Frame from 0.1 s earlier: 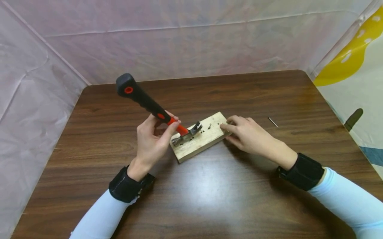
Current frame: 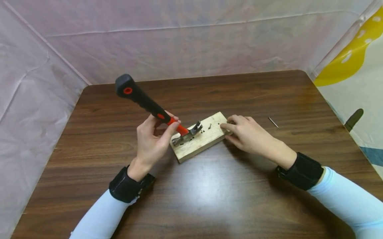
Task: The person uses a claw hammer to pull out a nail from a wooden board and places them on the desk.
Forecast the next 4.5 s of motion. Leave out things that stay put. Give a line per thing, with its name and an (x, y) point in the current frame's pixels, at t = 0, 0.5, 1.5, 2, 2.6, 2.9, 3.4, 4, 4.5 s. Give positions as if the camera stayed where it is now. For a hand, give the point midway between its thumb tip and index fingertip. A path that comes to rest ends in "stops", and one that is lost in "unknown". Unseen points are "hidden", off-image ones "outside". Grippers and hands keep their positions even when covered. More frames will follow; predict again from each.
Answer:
black and red claw hammer: (156, 111) (150, 114) (149, 110) (155, 109) (160, 107) (162, 107) (163, 107) (164, 103) (162, 102)
metal nail: hidden hidden hidden (221, 123) (212, 126) hidden hidden hidden (233, 118)
left hand: (176, 120) (172, 121) (170, 118) (178, 117) (182, 116) (182, 117) (183, 116) (180, 112) (178, 111)
right hand: (221, 132) (213, 124) (205, 127) (206, 130) (207, 129) (209, 128) (211, 125) (220, 123) (231, 118)

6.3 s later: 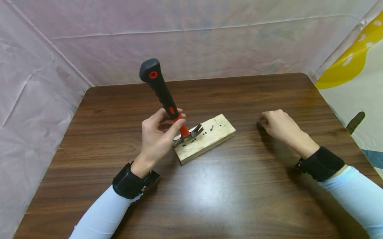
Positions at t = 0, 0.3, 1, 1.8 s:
right hand: (261, 123) (260, 124) (260, 124) (249, 121)

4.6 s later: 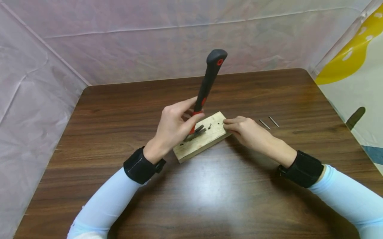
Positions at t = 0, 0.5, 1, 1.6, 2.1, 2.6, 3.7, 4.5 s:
black and red claw hammer: (202, 98) (208, 96) (212, 94) (214, 94) (213, 93) (209, 93) (199, 97) (194, 98)
left hand: (203, 107) (208, 105) (211, 103) (213, 103) (213, 103) (210, 104) (203, 108) (199, 110)

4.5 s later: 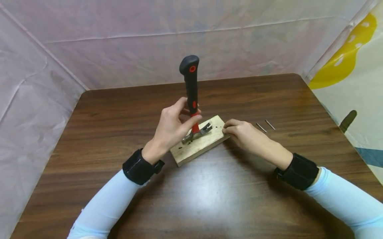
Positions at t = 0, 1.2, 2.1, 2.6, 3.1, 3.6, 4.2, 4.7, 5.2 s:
black and red claw hammer: (193, 101) (179, 104) (170, 107) (165, 108) (163, 109) stops
left hand: (198, 112) (191, 114) (185, 116) (182, 117) stops
right hand: (223, 133) (223, 132) (212, 124) (206, 126) (204, 127) (203, 128) (203, 129) (203, 128) (208, 124)

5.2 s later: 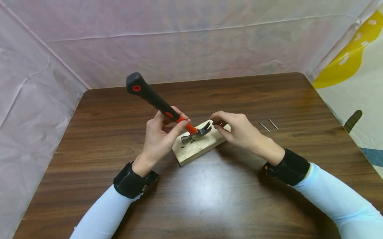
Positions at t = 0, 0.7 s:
metal nail: (214, 125) (239, 113)
right hand: (211, 123) (235, 112)

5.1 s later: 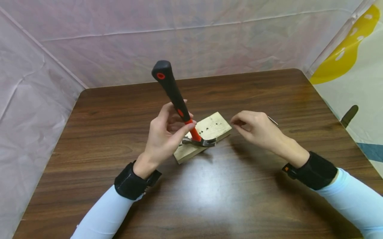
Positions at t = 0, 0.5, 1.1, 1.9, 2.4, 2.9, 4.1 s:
black and red claw hammer: (179, 106) (194, 113) (202, 116) (207, 113) (207, 110) (210, 107) (236, 95)
left hand: (189, 114) (202, 122) (209, 124) (214, 120) (214, 118) (210, 117) (191, 135)
right hand: (231, 125) (219, 135) (213, 139) (212, 138) (209, 136) (212, 132) (237, 118)

